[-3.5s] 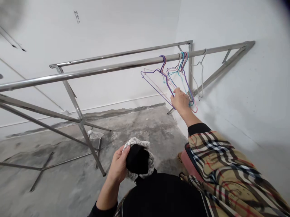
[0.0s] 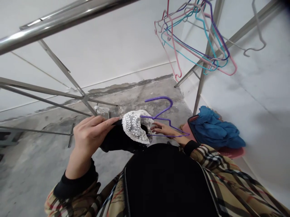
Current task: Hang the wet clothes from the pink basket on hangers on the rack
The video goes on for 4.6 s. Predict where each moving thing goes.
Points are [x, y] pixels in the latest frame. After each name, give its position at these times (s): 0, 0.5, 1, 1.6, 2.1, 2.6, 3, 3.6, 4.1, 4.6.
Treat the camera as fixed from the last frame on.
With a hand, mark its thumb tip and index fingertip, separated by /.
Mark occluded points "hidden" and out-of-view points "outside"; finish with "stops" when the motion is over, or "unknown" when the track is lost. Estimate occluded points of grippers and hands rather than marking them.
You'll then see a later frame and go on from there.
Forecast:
black dress with white lace collar: [127, 134] [130, 130] [129, 130] [131, 131] [131, 133] [134, 134] [137, 132] [136, 128] [139, 130] [144, 135]
purple hanger: [159, 122] [145, 118] [130, 110] [135, 110] [135, 113] [128, 119] [125, 123] [123, 120] [131, 120] [137, 119]
left hand: [113, 124]/[119, 119] [106, 125]/[109, 120] [98, 122]/[98, 118] [99, 120]/[101, 117] [104, 116]/[108, 114] [113, 130]/[114, 128] [113, 132]/[114, 134] [113, 128]/[113, 126] [121, 126]/[123, 124] [113, 125]/[117, 123]

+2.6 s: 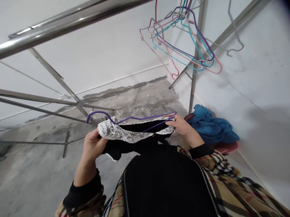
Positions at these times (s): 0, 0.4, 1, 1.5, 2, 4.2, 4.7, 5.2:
black dress with white lace collar: [131, 136] [135, 134] [133, 130] [137, 131] [142, 136] hidden [75, 112] [75, 112]
left hand: [110, 133]/[111, 131] [110, 136]/[111, 137] [111, 132]/[110, 130] [118, 129]/[120, 127] [110, 128]/[114, 127] unknown
right hand: [166, 122]/[163, 117] [169, 116]/[166, 108] [170, 121]/[166, 114] [156, 122]/[156, 122] [162, 119]/[159, 116] [160, 133]/[161, 128] [171, 137]/[170, 133] [194, 129]/[195, 128]

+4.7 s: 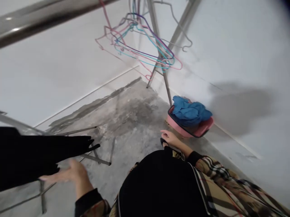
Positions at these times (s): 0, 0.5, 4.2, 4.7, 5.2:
blue dress: [190, 112] [190, 112] [102, 147] [117, 140] [121, 141]
pink hanger: [122, 51] [122, 51] [117, 81] [149, 145] [155, 130]
right hand: [162, 136]/[160, 132] [179, 119]/[179, 118] [149, 99]/[143, 95] [162, 137]/[157, 135] [159, 123]/[162, 131]

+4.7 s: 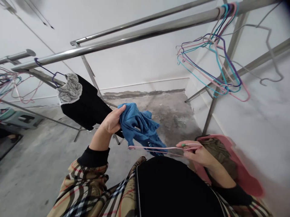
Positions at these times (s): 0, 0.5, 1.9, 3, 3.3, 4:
blue dress: [140, 128] [142, 130] [146, 138] [155, 130] [157, 132] [164, 139]
pink hanger: [163, 150] [176, 142] hidden [154, 119] [155, 122] [158, 121]
left hand: [127, 104]/[131, 110] [136, 110]/[140, 115] unknown
right hand: [180, 152]/[175, 148] [184, 138]/[183, 148] [173, 131]/[171, 131] [185, 129]/[183, 118] [186, 130]/[182, 129] [191, 133]/[187, 133]

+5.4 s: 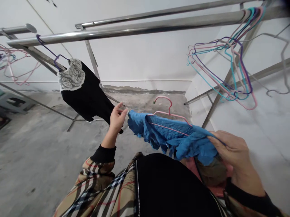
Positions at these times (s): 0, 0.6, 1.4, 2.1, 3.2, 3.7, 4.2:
blue dress: [172, 137] [172, 132] [158, 124] [130, 109] [115, 101] stops
pink hanger: [169, 119] [171, 112] [147, 97] [97, 55] hidden hidden hidden
khaki garment: [213, 172] [213, 172] [213, 172] [213, 172] [213, 172] [213, 172] [249, 141]
left hand: [128, 109]/[124, 103] [134, 108]/[136, 107] [127, 124]/[120, 118] [126, 145]/[127, 140] [157, 141]/[154, 137] [181, 148]/[174, 146] [183, 149]/[174, 147]
right hand: [209, 136]/[204, 135] [208, 130]/[204, 129] [173, 111]/[171, 108] [107, 84]/[105, 74] [195, 163]/[196, 163] [207, 140]/[207, 140] [218, 138]/[215, 139]

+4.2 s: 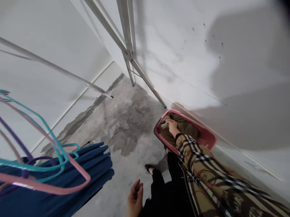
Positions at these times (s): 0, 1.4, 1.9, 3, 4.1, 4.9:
khaki garment: [179, 128] [115, 201] outside outside [97, 209] [116, 203]
right hand: [168, 116]/[168, 116] outside outside unknown

